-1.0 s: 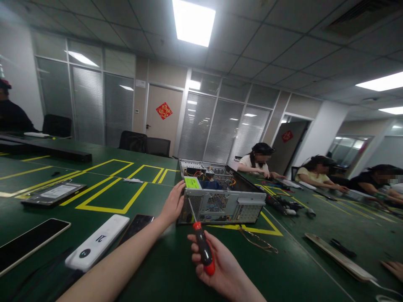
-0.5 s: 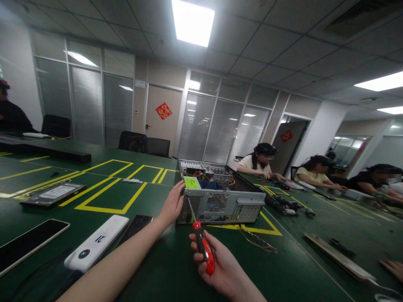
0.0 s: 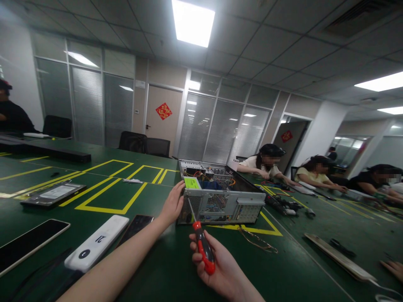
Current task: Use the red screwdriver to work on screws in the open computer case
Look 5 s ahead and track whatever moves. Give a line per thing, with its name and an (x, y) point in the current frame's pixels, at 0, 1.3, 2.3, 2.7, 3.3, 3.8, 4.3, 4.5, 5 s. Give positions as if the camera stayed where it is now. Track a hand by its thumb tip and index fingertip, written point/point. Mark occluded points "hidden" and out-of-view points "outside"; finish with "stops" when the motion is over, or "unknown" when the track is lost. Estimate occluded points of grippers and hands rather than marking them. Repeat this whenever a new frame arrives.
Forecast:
red and black screwdriver: (201, 240) (205, 240) (221, 257) (221, 256) (220, 257) (213, 258) stops
right hand: (204, 229)/(193, 235) (203, 231)/(201, 240) (221, 247)/(214, 256) (220, 246)/(215, 255) (215, 250)/(216, 253) (214, 247)/(206, 255) (213, 249)/(205, 255) (212, 251)/(211, 257) (213, 251)/(213, 259)

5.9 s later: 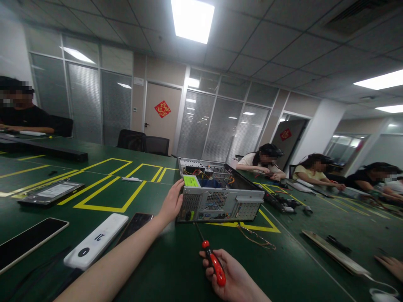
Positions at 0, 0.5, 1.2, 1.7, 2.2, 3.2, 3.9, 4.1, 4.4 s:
red and black screwdriver: (210, 255) (209, 257) (212, 255) (214, 253) (210, 256) (213, 255) (212, 255) (214, 253) (223, 243)
right hand: (212, 249)/(202, 251) (208, 253)/(208, 254) (211, 250)/(208, 255) (215, 248)/(208, 250) (210, 250)/(204, 255) (214, 246)/(206, 250) (212, 247)/(208, 252) (215, 245)/(210, 250) (223, 235)/(216, 237)

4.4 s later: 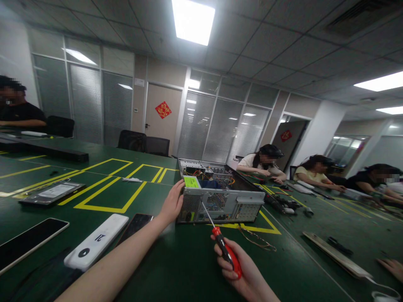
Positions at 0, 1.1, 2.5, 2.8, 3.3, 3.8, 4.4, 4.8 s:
red and black screwdriver: (223, 245) (210, 235) (216, 237) (210, 236) (207, 257) (195, 261) (194, 260) (191, 262)
right hand: (224, 237)/(216, 238) (222, 251)/(207, 224) (223, 238)/(209, 231) (219, 247)/(205, 228) (209, 258)/(200, 255) (193, 254)/(188, 261) (193, 252)/(186, 260) (189, 251)/(184, 256)

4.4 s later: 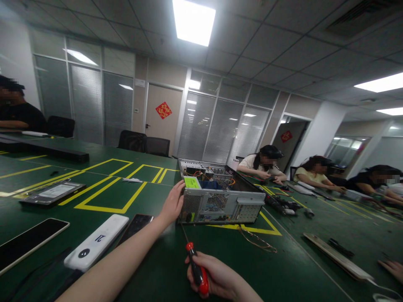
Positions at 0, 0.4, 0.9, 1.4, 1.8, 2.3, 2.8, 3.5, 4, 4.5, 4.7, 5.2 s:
red and black screwdriver: (195, 261) (192, 263) (181, 263) (186, 262) (184, 260) (182, 263) (189, 260) (199, 241) (203, 238) (206, 240) (206, 240) (210, 239)
right hand: (193, 253)/(187, 260) (189, 252)/(184, 257) (186, 292)/(176, 265) (186, 274)/(179, 258) (184, 278)/(177, 266) (189, 287)/(177, 261) (186, 266)/(187, 264) (193, 251)/(190, 243) (197, 247)/(194, 238) (200, 245)/(197, 239) (199, 244)/(197, 240) (203, 243)/(200, 236)

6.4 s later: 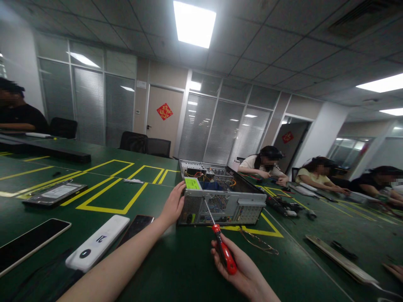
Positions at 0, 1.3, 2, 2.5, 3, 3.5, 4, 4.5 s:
red and black screwdriver: (222, 243) (221, 240) (221, 239) (219, 240) (220, 241) (219, 243) (200, 261) (200, 260)
right hand: (219, 233)/(215, 241) (222, 230)/(217, 239) (220, 231)/(218, 239) (221, 231)/(212, 233) (220, 231)/(217, 237) (219, 232)/(212, 238) (199, 246)/(190, 256) (198, 246)/(190, 255)

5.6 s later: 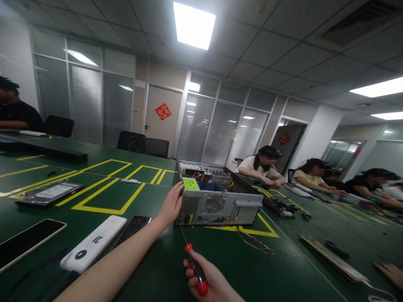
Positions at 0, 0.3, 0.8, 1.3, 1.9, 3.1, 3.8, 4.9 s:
red and black screwdriver: (193, 262) (192, 262) (192, 262) (192, 262) (191, 263) (191, 261) (200, 243) (198, 239)
right hand: (192, 248)/(186, 258) (192, 247)/(183, 253) (190, 248)/(183, 256) (187, 255)/(183, 260) (189, 252)/(184, 260) (192, 246)/(185, 254) (203, 236)/(197, 236) (203, 239)/(191, 234)

